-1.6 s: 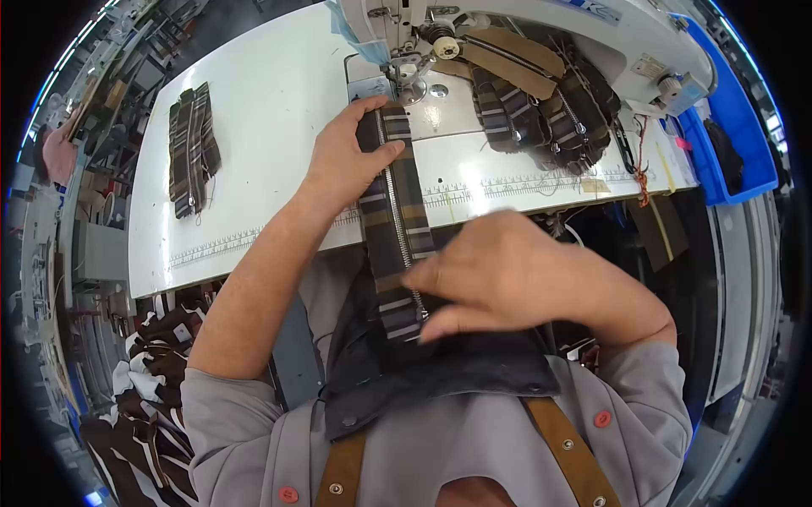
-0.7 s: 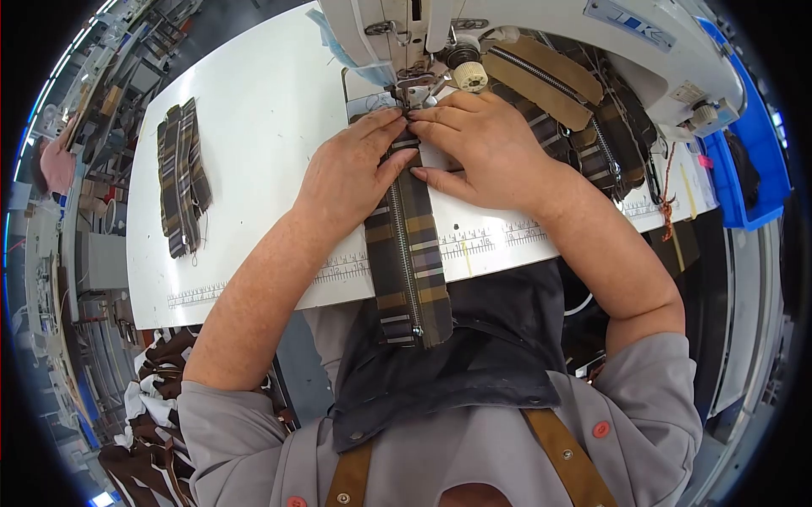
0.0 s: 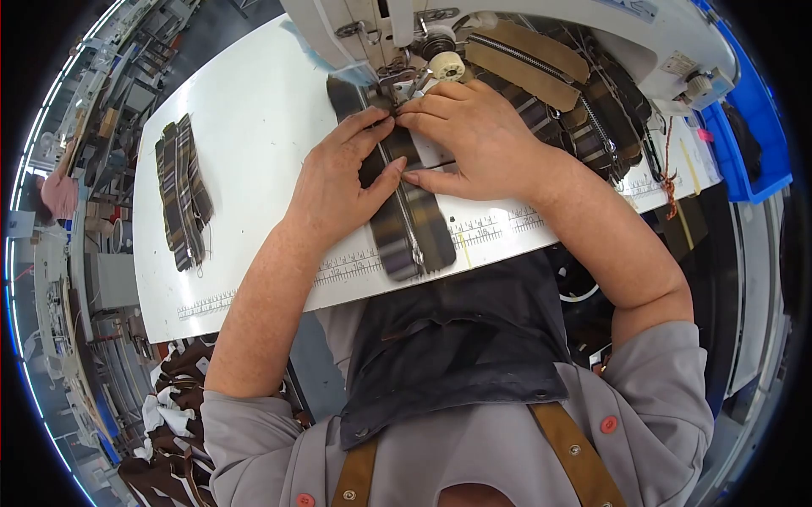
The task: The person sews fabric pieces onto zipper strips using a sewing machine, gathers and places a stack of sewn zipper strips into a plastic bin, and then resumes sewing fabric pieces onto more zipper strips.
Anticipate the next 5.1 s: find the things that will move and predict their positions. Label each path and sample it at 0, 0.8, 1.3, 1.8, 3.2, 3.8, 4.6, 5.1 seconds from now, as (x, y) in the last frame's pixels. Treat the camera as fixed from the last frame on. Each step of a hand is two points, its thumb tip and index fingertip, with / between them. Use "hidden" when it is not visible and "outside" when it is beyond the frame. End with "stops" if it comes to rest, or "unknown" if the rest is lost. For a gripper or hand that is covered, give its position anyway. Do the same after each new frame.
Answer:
brown plaid zipper strip: (392, 177) (363, 96) (339, 73) (294, 188) (401, 210) (379, 143) (341, 79) (328, 67)
left hand: (398, 163)/(387, 125) (388, 155)/(389, 129) (366, 114)/(370, 96) (410, 152)/(410, 138) (395, 154)/(388, 117) (390, 155)/(386, 117) (375, 125)/(375, 101) (341, 118)/(360, 101)
right hand: (417, 172)/(411, 122) (416, 164)/(412, 120) (412, 164)/(411, 119) (425, 162)/(425, 124) (411, 167)/(408, 125) (411, 166)/(406, 122) (410, 164)/(404, 123) (494, 90)/(490, 56)

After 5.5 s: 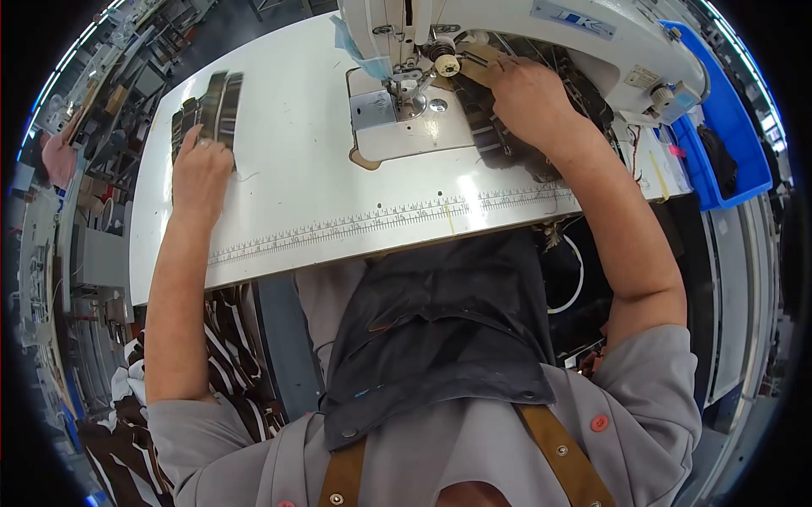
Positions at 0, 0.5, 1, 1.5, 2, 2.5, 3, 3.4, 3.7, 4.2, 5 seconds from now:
brown plaid zipper strip: (221, 117) (216, 142) stops
brown plaid zipper strip: (497, 67) (491, 126) (396, 201) (391, 207) (394, 199) (399, 193) (386, 142) (376, 102) (367, 87) (351, 67) (385, 227)
left hand: (214, 165)/(220, 163) (453, 166)/(447, 145) (372, 134)/(345, 103) (388, 144)/(391, 109) (393, 146)/(385, 110) (396, 147)/(384, 103) (394, 149)/(388, 114) (386, 145)/(387, 116) (385, 136)/(383, 109) (378, 102)/(378, 89) (394, 143)/(392, 129)
right hand: (503, 93)/(498, 81) (568, 173)/(566, 169) (457, 260)/(452, 249) (415, 157)/(413, 121) (413, 147)/(408, 115) (411, 151)/(409, 114) (407, 154)/(407, 114) (409, 148)/(406, 114) (409, 148)/(405, 114) (407, 147)/(408, 117) (429, 146)/(430, 136)

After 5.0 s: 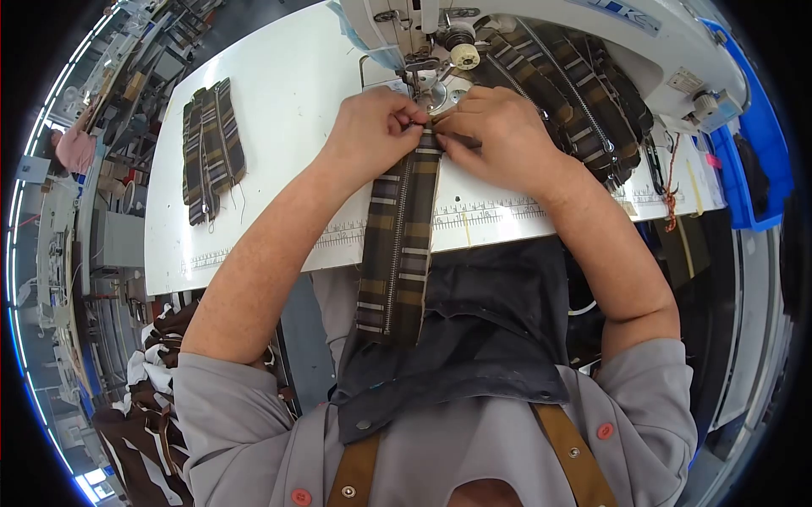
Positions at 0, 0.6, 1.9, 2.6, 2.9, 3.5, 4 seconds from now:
brown plaid zipper strip: (398, 231) (409, 213) (405, 149) (384, 79) (372, 66) (289, 83) (244, 128)
left hand: (410, 139)/(409, 123) (412, 137)/(407, 102) (411, 137)/(407, 98) (410, 140)/(406, 102) (406, 128)/(401, 95) (329, 129)/(332, 111) (247, 175)/(225, 141)
right hand: (448, 145)/(450, 133) (432, 139)/(426, 112) (422, 147)/(423, 108) (424, 146)/(423, 108) (423, 148)/(422, 109) (426, 143)/(418, 108) (429, 141)/(423, 114)

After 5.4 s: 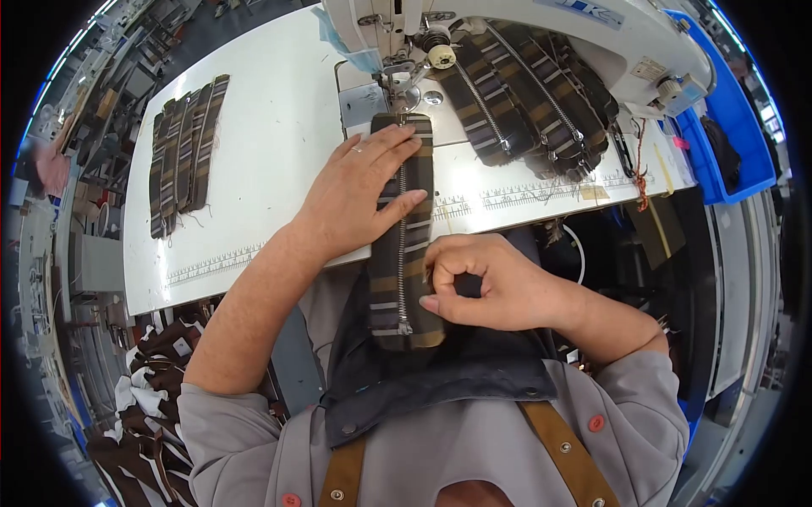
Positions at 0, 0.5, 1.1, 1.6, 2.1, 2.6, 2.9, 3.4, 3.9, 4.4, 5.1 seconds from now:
brown plaid zipper strip: (403, 231) (389, 219) (395, 209) (394, 211) (385, 164) (371, 109) (364, 88) (347, 66) (299, 110) (403, 237) (397, 217)
left hand: (415, 200)/(413, 145) (389, 178)/(384, 126) (392, 141)/(380, 94) (394, 144)/(383, 95) (392, 149)/(385, 99) (395, 143)/(381, 106) (383, 139)/(379, 109) (370, 100)/(369, 86) (269, 173)/(280, 135) (355, 204)/(355, 198) (391, 148)/(376, 117)
right hand: (426, 306)/(452, 300) (413, 147)/(412, 114) (407, 131)/(402, 110) (407, 133)/(402, 108) (406, 138)/(400, 106) (407, 138)/(401, 106) (405, 135)/(400, 108) (402, 133)/(402, 111) (407, 130)/(406, 112) (401, 145)/(389, 123) (408, 141)/(401, 117)

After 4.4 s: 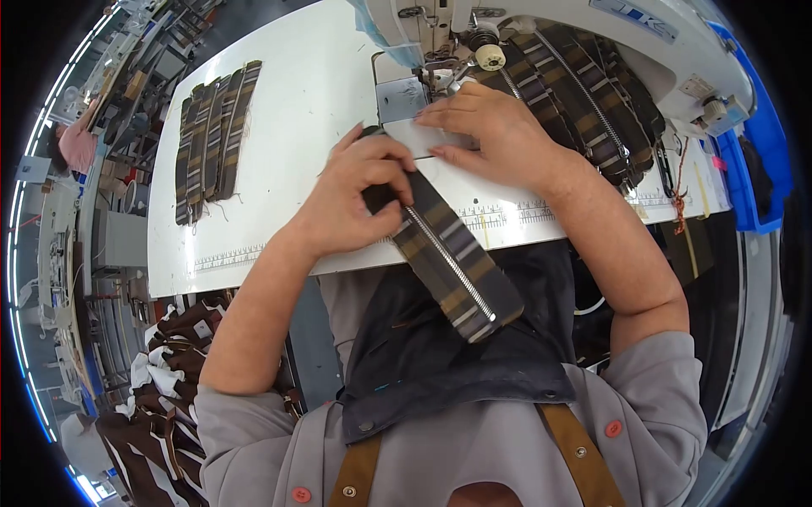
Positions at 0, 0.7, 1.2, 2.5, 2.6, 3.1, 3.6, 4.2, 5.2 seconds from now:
brown plaid zipper strip: (438, 243) (434, 217) (431, 210) (407, 92) (403, 80) (384, 57) (363, 111) (261, 168) (276, 161)
left hand: (391, 206)/(390, 200) (431, 149)/(416, 115) (430, 134)/(421, 103) (419, 141)/(422, 99) (419, 141)/(421, 100) (423, 125)/(412, 86) (396, 240)/(395, 167) (175, 225)/(194, 206) (175, 216)/(191, 192)
right hand: (441, 146)/(430, 122) (449, 142)/(442, 116) (452, 132)/(444, 107) (446, 141)/(442, 106) (447, 141)/(444, 106) (445, 137)/(444, 107) (447, 136)/(443, 112) (449, 136)/(440, 119) (449, 134)/(442, 119)

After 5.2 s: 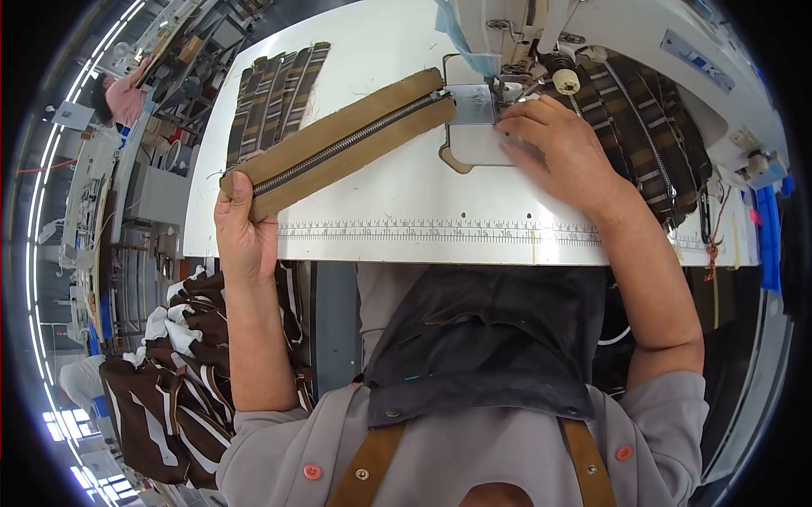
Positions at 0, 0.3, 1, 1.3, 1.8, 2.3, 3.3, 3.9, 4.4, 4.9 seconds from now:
brown plaid zipper strip: (340, 143) (422, 149) (484, 206) (497, 197) (498, 194) (491, 162) (435, 154) (380, 158) (286, 108) (291, 116)
left hand: (229, 180)/(248, 159) (306, 220)/(330, 194) (476, 200)/(483, 123) (489, 195)/(490, 118) (489, 197)/(492, 120) (488, 167)/(488, 107) (442, 176)/(447, 125) (332, 238)/(367, 206) (275, 129)/(260, 96) (418, 208)/(423, 174)
right hand: (513, 147)/(508, 131) (505, 151)/(491, 115) (511, 169)/(510, 152) (512, 160)/(518, 144) (511, 174)/(517, 147) (515, 166)/(516, 137) (510, 154)/(515, 129) (514, 150)/(511, 130) (589, 124)/(605, 99) (573, 146)/(613, 128)

